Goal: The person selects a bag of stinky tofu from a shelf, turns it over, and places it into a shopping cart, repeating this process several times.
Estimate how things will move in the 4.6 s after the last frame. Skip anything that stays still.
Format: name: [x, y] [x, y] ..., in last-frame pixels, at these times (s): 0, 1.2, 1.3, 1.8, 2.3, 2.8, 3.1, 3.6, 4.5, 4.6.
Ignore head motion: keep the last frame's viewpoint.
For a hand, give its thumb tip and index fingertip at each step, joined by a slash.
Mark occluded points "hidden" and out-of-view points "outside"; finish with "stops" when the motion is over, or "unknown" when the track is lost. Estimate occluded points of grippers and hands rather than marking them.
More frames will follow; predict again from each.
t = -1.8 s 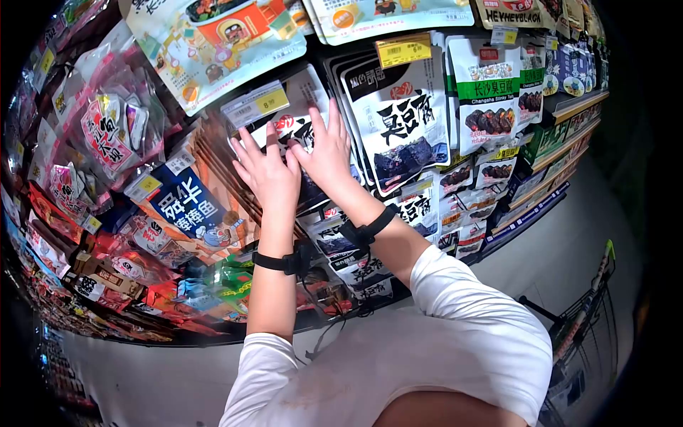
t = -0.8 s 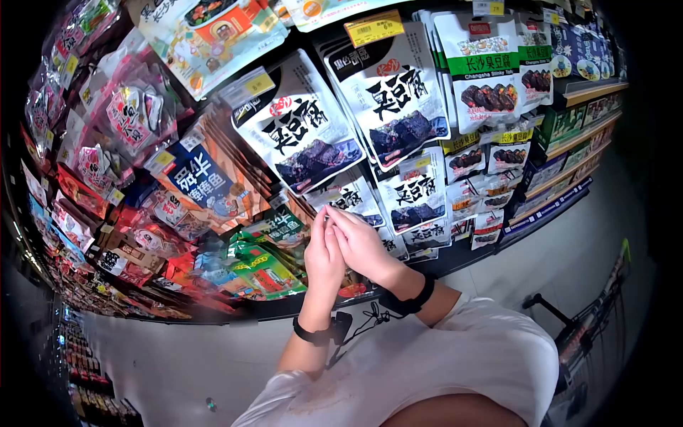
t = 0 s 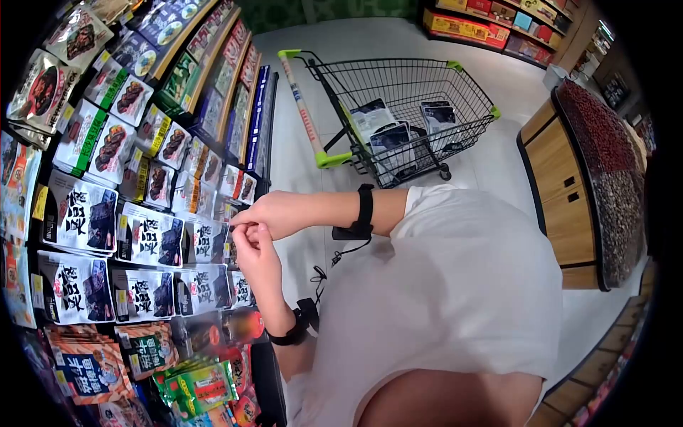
black and white stinky tofu bag: [374, 121] [379, 116] [380, 115] [408, 40] [324, 90] [231, 213] [192, 286] [146, 315] [65, 280] [63, 281]
left hand: [260, 221]/[251, 219] [391, 124]/[381, 115] [396, 127]/[380, 113] [376, 90]/[390, 91] [313, 149]/[301, 132] [329, 219]/[262, 201] [271, 288]/[205, 299] [151, 339]/[147, 327] [44, 296]/[28, 281] [43, 299]/[28, 281]
right hand: [253, 235]/[234, 221] [397, 141]/[398, 141] [397, 141]/[397, 142] [434, 56]/[437, 54] [389, 109]/[369, 106] [252, 217]/[222, 234] [216, 280]/[203, 291] [134, 280]/[122, 250] [65, 264]/[69, 265] [62, 267]/[67, 267]

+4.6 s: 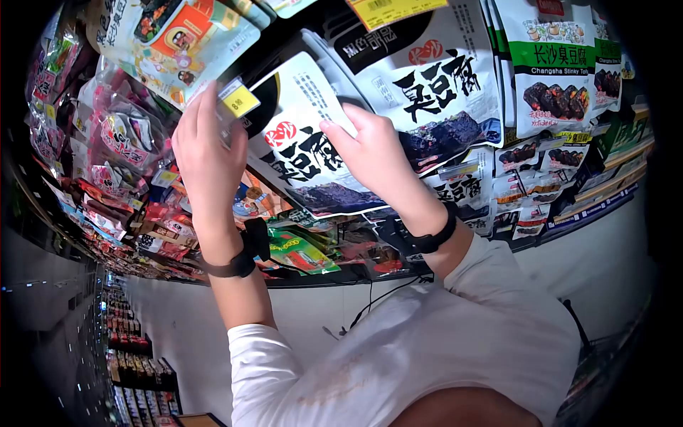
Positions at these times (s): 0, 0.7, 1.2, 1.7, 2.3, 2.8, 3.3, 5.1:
black and white stinky tofu bag: [302, 144] [297, 141] [298, 123] [310, 116] [316, 132] stops
clear price tag holder with yellow label: [235, 100] [211, 102] [230, 99] [230, 99] hidden hidden hidden hidden
left hand: [230, 119]/[214, 78] [204, 116]/[185, 94] [311, 138]/[270, 115] [322, 141]/[279, 118] [403, 334]/[406, 315] outside/[498, 417] unknown
right hand: [323, 122]/[333, 125] [322, 114]/[332, 118] [319, 92]/[332, 91] [338, 151]/[363, 108] [401, 333]/[401, 325] outside/[482, 421] unknown

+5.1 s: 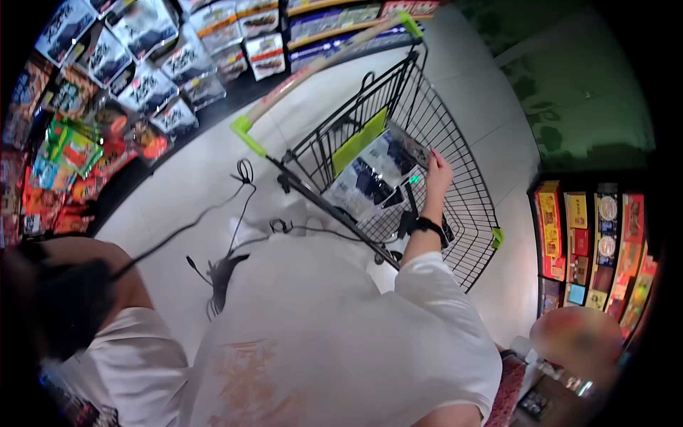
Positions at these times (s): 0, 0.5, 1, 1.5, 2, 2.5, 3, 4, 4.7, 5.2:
black and white stinky tofu bag: hidden [460, 207] [172, 109] [87, 137] [88, 109] [90, 67] [87, 67] [94, 62] stops

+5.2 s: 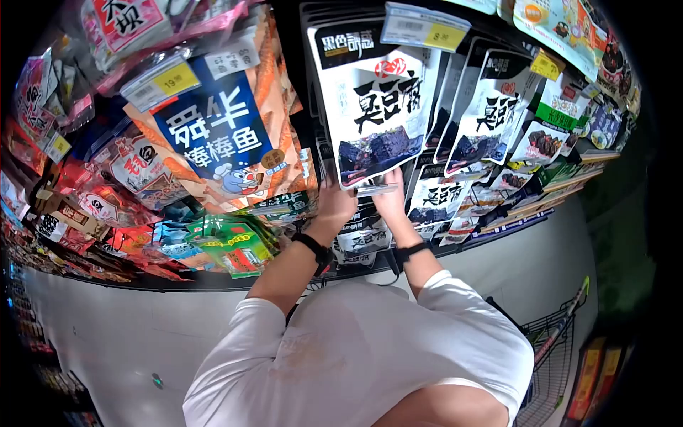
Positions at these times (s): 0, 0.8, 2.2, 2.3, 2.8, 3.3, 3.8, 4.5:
black and white stinky tofu bag: [379, 105] [363, 88] [362, 83] stops
left hand: [354, 188]/[355, 173] [368, 162]/[365, 124] [427, 352]/[438, 344] [429, 382]/[436, 375] outside outside [531, 374]/[530, 370] [512, 369]/[512, 365]
right hand: [376, 180]/[383, 160] [355, 102]/[362, 54] [416, 352]/[413, 340] [432, 370]/[425, 361] outside outside outside outside

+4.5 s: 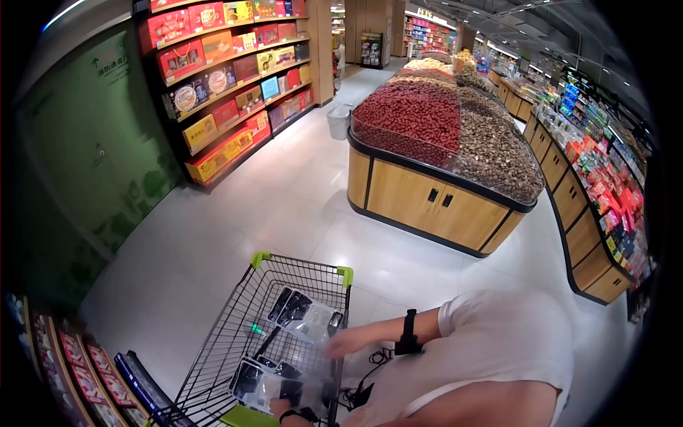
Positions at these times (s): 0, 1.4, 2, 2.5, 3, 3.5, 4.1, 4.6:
black and white stinky tofu bag: [259, 386] outside outside outside outside hidden hidden hidden
left hand: [284, 399]/[280, 399] outside unknown
right hand: [330, 356]/[331, 355] outside outside outside outside unknown

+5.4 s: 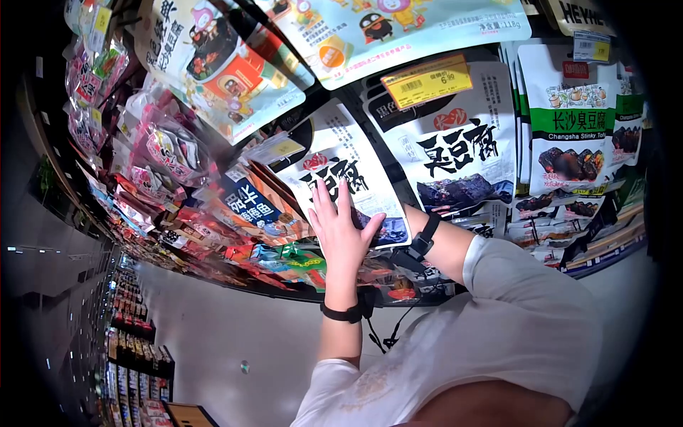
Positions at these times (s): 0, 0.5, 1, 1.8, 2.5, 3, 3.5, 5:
black and white stinky tofu bag: [336, 181] [346, 159] [346, 148] [355, 166] stops
black and white stinky tofu bag: [553, 422] [553, 422] [553, 422] [553, 422] [553, 422] [557, 420] hidden [387, 375]
left hand: [381, 213]/[341, 178] [376, 183]/[341, 150] [362, 160]/[326, 134] [515, 421]/[525, 406] outside outside unknown
right hand: [360, 172]/[331, 181] [394, 193]/[357, 199] [433, 220]/[401, 216] outside unknown

